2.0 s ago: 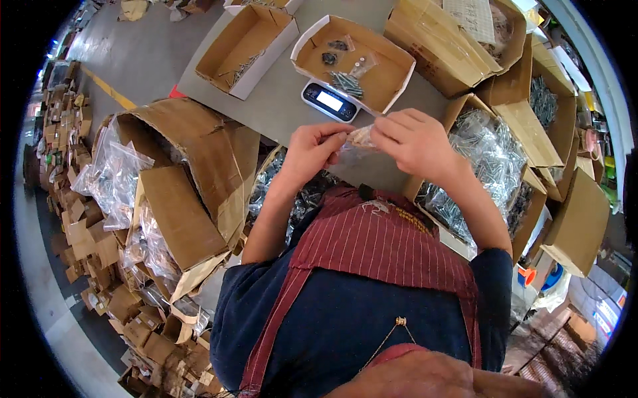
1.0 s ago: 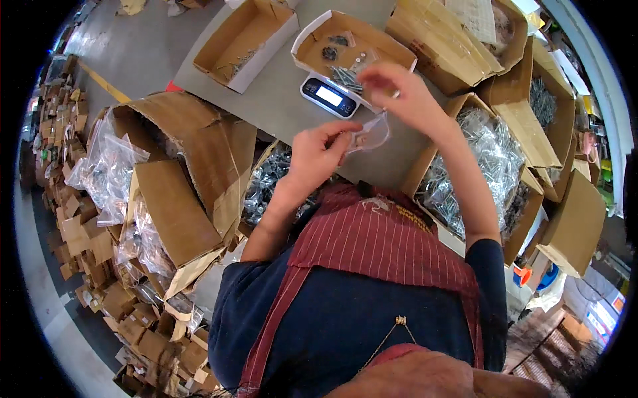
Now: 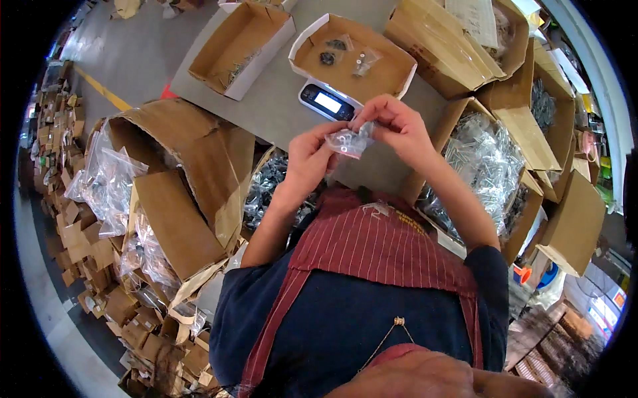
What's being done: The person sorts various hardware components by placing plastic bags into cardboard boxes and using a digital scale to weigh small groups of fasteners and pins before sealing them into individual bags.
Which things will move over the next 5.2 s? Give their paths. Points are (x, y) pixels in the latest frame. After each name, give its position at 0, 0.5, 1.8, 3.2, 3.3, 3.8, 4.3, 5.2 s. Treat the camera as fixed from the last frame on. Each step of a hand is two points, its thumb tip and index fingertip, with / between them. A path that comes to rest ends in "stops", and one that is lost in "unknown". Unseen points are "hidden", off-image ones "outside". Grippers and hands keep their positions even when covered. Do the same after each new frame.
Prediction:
clear zip bag: (347, 145) (349, 153) (376, 157) (355, 129) (356, 130) (368, 150) (372, 159) (380, 157)
left hand: (338, 138)/(349, 129) (327, 144)/(339, 129) (366, 151)/(377, 147) (337, 132)/(342, 112) (338, 134)/(344, 114) (346, 142)/(354, 127) (362, 163)/(373, 150) (363, 156)/(373, 141)
right hand: (371, 135)/(365, 115) (378, 153)/(368, 143) (338, 57)/(336, 48) (391, 138)/(372, 123) (390, 137)/(373, 126) (396, 171)/(393, 166) (382, 169)/(376, 158) (396, 167)/(398, 161)

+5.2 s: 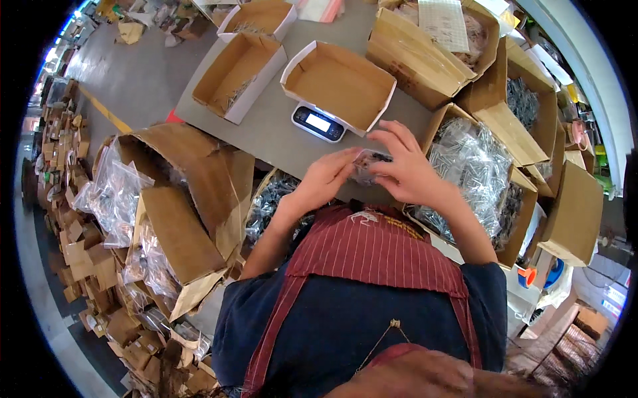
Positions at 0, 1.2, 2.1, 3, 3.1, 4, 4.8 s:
clear zip bag: (367, 167) (360, 176) (359, 170) (369, 178) (373, 176) (125, 257) hidden
left hand: (351, 168)/(360, 154) (354, 170)/(353, 163) (334, 151)/(333, 148) (327, 160)/(325, 147) (336, 173)/(335, 148) (124, 235)/(117, 188) (367, 150)/(371, 143)
right hand: (382, 174)/(383, 169) (366, 173)/(367, 166) (393, 182)/(394, 176) (388, 193)/(388, 193) (391, 194)/(390, 193) (444, 153)/(436, 145) (506, 168)/(501, 161)

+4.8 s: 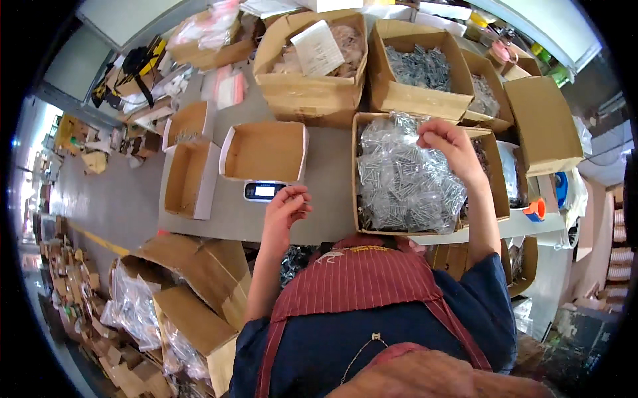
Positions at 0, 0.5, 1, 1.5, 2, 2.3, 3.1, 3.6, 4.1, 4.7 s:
packet of wooden dowels: hidden hidden (293, 61) (304, 153) (388, 192) (437, 200) (397, 198) (400, 196) (416, 195) hidden
packet of bluish screws: hidden hidden hidden hidden hidden hidden (402, 59) (404, 115) (401, 189) hidden
packet of white plastic parts: hidden hidden hidden hidden hidden hidden hidden hidden (476, 105) (443, 192)
left hand: (299, 197)/(303, 189) (294, 73)/(297, 64) (292, 66)/(285, 59) (289, 144)/(303, 129) (382, 180)/(388, 161) (435, 185)/(438, 173) (375, 187)/(378, 167) (391, 181)/(398, 171) (402, 181)/(401, 170) (426, 173)/(431, 175)
right hand: (427, 137)/(419, 134) (441, 169)/(437, 167) (485, 162)/(480, 156) (404, 79)/(401, 76) (417, 53)/(415, 55) (398, 72)/(396, 70) (418, 49)/(412, 51) (475, 76)/(472, 75) (478, 91)/(479, 92) (474, 197)/(473, 188)

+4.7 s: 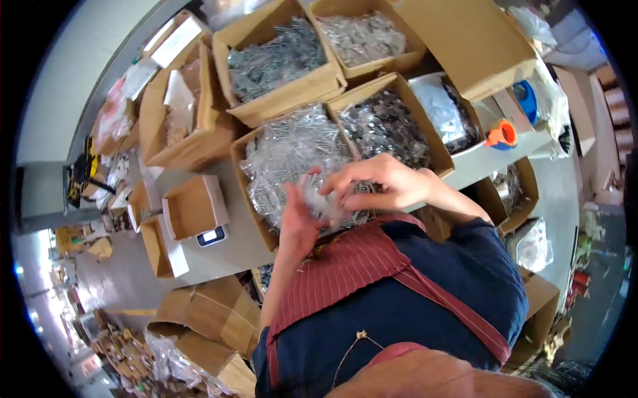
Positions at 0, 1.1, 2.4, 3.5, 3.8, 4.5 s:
packet of wooden dowels: hidden (348, 207) (344, 220) (291, 232) (322, 233) (214, 236)
packet of bluish screws: hidden (331, 205) (335, 218) (283, 234) hidden hidden
small packet of dark parts: hidden (442, 119) (321, 222) (276, 249) (253, 247) (213, 241)
small packet of black fittings: hidden hidden (378, 142) (266, 229) (245, 231) (209, 234)
packet of long silver screws: hidden hidden hidden (325, 151) (305, 185) (193, 223)
left hand: (299, 182)/(318, 172) (332, 189)/(334, 178) (323, 212)/(336, 198) (273, 231)/(274, 219) (294, 210)/(305, 205) (197, 229)/(203, 224)
right hand: (356, 192)/(349, 183) (458, 113)/(453, 110) (384, 133)/(377, 125) (338, 136)/(332, 132) (315, 166)/(312, 165) (347, 155)/(343, 149)

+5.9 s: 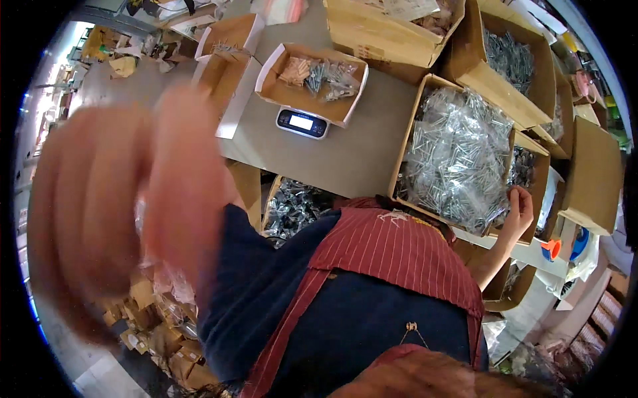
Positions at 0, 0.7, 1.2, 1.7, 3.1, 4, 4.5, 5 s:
clear zip bag: hidden hidden hidden hidden hidden (280, 4) (314, 2) (360, 118)
left hand: (55, 231)/(59, 253) (136, 381)/(148, 385) (138, 379)/(153, 381) (113, 366)/(130, 370) (305, 117)/(309, 107) (281, 8)/(280, 9) (295, 6)/(305, 4) (357, 105)/(371, 81)
right hand: (516, 191)/(515, 188) (510, 199)/(509, 195) (509, 196)/(508, 193) (509, 196)/(509, 194) (513, 187)/(515, 185) (522, 248)/(525, 243) (442, 96)/(442, 64) (407, 93)/(409, 85)

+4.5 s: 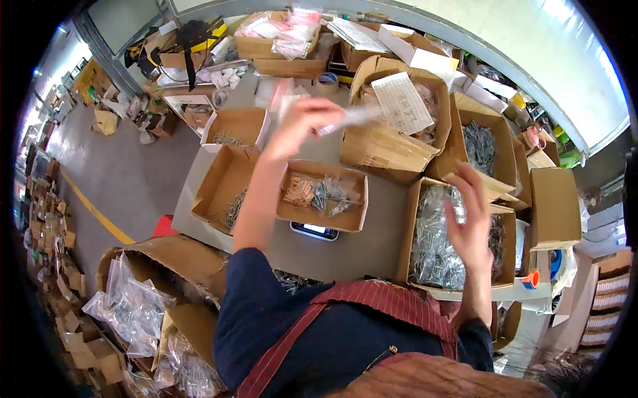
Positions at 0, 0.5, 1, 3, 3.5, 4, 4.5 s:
packet of white plastic parts: (340, 208) (340, 208) (340, 208) (343, 202) (340, 221) (342, 253) hidden
clear zip bag: (349, 117) (392, 224) (370, 273) (298, 268) (327, 261) (335, 261) (336, 271)
left hand: (334, 119)/(339, 116) (396, 216)/(400, 195) (340, 265)/(342, 255) (291, 276)/(288, 270) (312, 263)/(311, 258) (322, 262)/(319, 256) (327, 267)/(326, 261)
right hand: (451, 202)/(454, 180) (425, 202)/(425, 195) (393, 281)/(388, 275) (348, 211)/(343, 198) (353, 211)/(346, 212) (363, 238)/(351, 236) (357, 222)/(341, 219)

